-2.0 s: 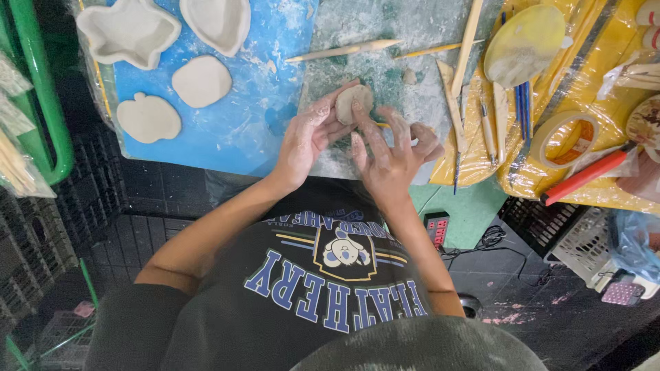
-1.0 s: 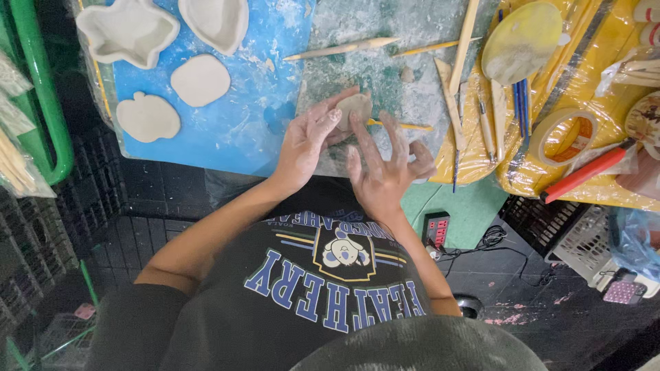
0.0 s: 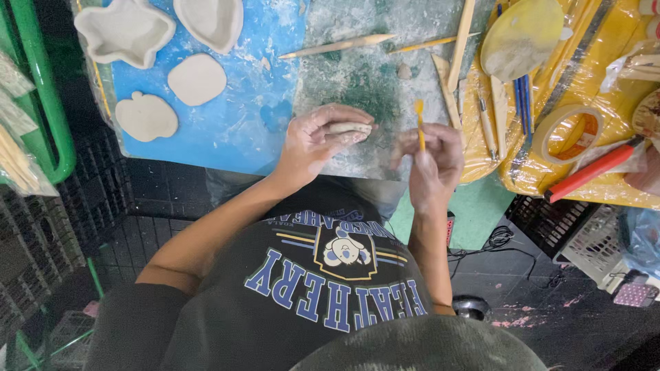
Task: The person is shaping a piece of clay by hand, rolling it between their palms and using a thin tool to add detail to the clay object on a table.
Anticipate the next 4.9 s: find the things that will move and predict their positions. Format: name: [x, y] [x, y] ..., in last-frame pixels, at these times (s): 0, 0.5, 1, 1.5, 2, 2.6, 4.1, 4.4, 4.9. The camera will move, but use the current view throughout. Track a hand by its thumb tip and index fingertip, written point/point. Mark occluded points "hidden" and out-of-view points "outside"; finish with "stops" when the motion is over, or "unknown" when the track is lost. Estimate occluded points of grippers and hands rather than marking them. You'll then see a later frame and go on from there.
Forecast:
small flat gray clay piece: [350, 128] [352, 134] [352, 135] [354, 137] [353, 136] [355, 135] [363, 136] [363, 137] [363, 130]
thin yellow sculpting tool with flat tip: [421, 129] [418, 150] [400, 160] [406, 157] [402, 159] [396, 156] [394, 168] [388, 156] [410, 165]
left hand: [356, 139]/[363, 116] [358, 142]/[365, 125] [358, 142]/[366, 125] [357, 144]/[365, 126] [357, 143]/[365, 126] [354, 143]/[367, 125] [347, 128]/[372, 121] [348, 130]/[373, 121] [355, 143]/[372, 117]
right hand: [421, 150]/[426, 128] [410, 147]/[420, 146] [384, 154]/[398, 150] [399, 160]/[408, 157] [391, 156]/[398, 154] [386, 151]/[385, 153] [381, 165]/[390, 167] [374, 149]/[383, 152] [401, 170]/[408, 164]

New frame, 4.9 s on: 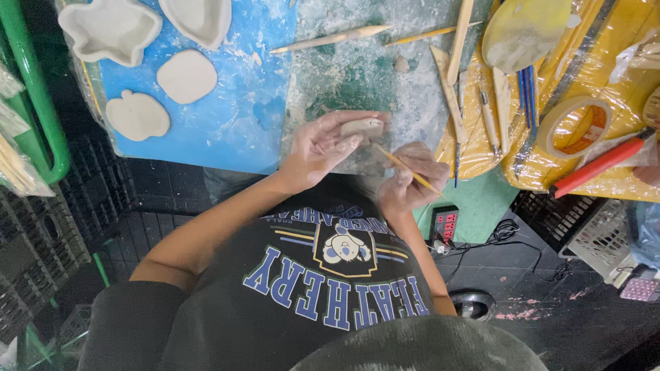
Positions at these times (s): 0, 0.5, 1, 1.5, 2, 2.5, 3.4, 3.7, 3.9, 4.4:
small flat gray clay piece: [362, 128] [360, 133] [351, 129] [354, 135] [355, 138] [356, 140] [356, 134] [358, 129] [354, 132] [354, 134]
thin yellow sculpting tool with flat tip: [407, 169] [396, 162] [410, 165] [410, 161] [413, 153] [412, 153] [389, 172] [402, 182] [411, 159] [412, 152]
left hand: [354, 141]/[372, 115] [359, 143]/[375, 121] [356, 140]/[360, 119] [358, 145]/[366, 130] [362, 150]/[367, 136] [364, 150]/[368, 138] [353, 143]/[369, 122] [354, 142]/[368, 121] [359, 146]/[363, 127] [360, 148]/[367, 133]
right hand: [402, 169]/[410, 163] [382, 148]/[385, 146] [403, 164]/[414, 156] [397, 152]/[407, 152] [402, 144]/[414, 143] [402, 143]/[414, 145] [367, 158]/[378, 152] [389, 176]/[394, 169] [412, 163]/[418, 155] [403, 144]/[409, 144]

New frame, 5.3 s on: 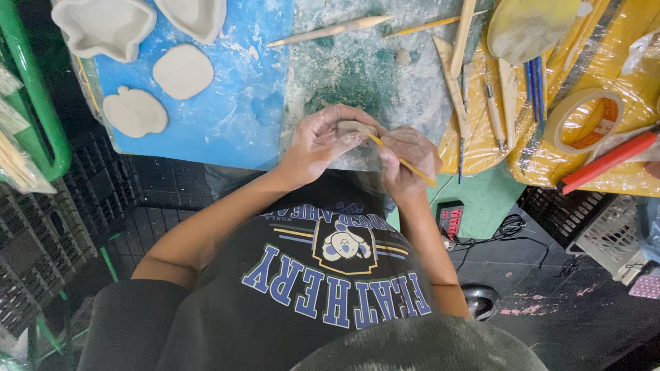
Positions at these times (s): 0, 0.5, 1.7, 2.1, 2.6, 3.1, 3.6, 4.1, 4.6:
thin yellow sculpting tool with flat tip: [398, 158] [389, 163] [388, 168] [387, 169] [404, 169] [403, 171] [414, 168] [418, 157] [411, 160]
left hand: [360, 138]/[370, 123] [355, 143]/[376, 112] [359, 145]/[376, 125] [358, 141]/[376, 115] [360, 148]/[376, 115] [358, 144]/[374, 121] [358, 143]/[373, 121] [358, 146]/[368, 125] [357, 148]/[368, 138]
right hand: [382, 147]/[393, 145] [366, 149]/[381, 144] [370, 155]/[384, 153] [369, 154]/[383, 154] [392, 154]/[407, 154] [393, 159]/[404, 159] [402, 156]/[409, 156] [413, 147]/[414, 147] [405, 150]/[410, 152]

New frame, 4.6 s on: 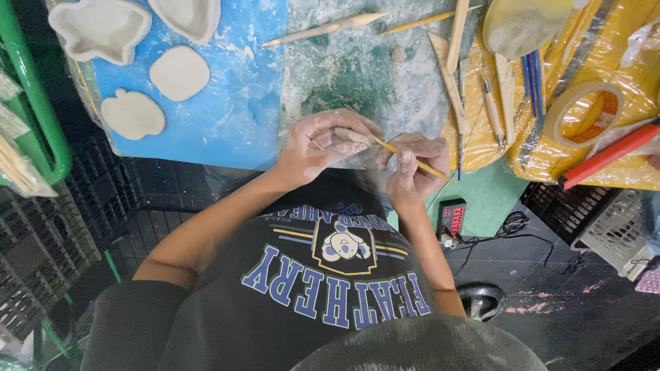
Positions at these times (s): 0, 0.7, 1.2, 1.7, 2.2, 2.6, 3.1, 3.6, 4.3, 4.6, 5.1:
small flat gray clay piece: [353, 136] [354, 131] [357, 132] [356, 133] [351, 142] [342, 160] [361, 211] [364, 197] [361, 138] [360, 149] [357, 149]
thin yellow sculpting tool with flat tip: [410, 159] [394, 172] [382, 168] [379, 168] [415, 145] [400, 158] [415, 42] [472, 77] [416, 160] [430, 178] [432, 189]
left hand: [356, 148]/[366, 137] [355, 141]/[366, 127] [357, 136]/[371, 126] [355, 135]/[370, 123] [354, 154]/[363, 139] [343, 171]/[357, 148] [365, 222]/[373, 205] [368, 206]/[377, 193] [366, 151]/[371, 134] [362, 157]/[369, 143] [365, 159]/[369, 143]
right hand: [404, 149]/[409, 151] [377, 153]/[382, 149] [368, 147]/[377, 153] [367, 154]/[376, 162] [400, 129]/[415, 127] [387, 153]/[395, 149] [408, 50]/[416, 39] [448, 66]/[450, 72] [416, 155]/[421, 153] [416, 167]/[435, 161] [411, 170]/[413, 173]

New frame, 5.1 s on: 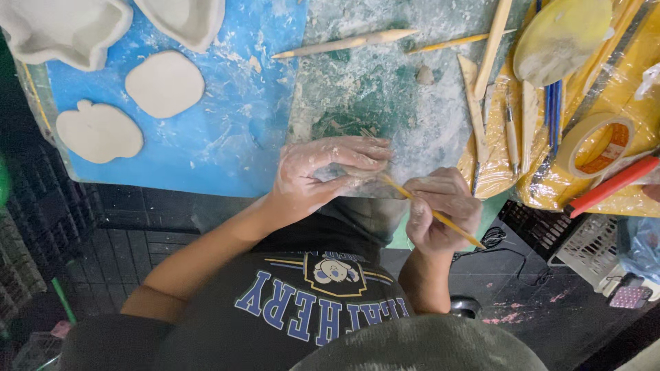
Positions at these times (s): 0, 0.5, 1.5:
left hand: [367, 182]/[373, 167] [368, 187]/[371, 170] [362, 194]/[365, 179]
right hand: [413, 193]/[412, 195] [427, 203]/[439, 193] [420, 212]/[432, 202]

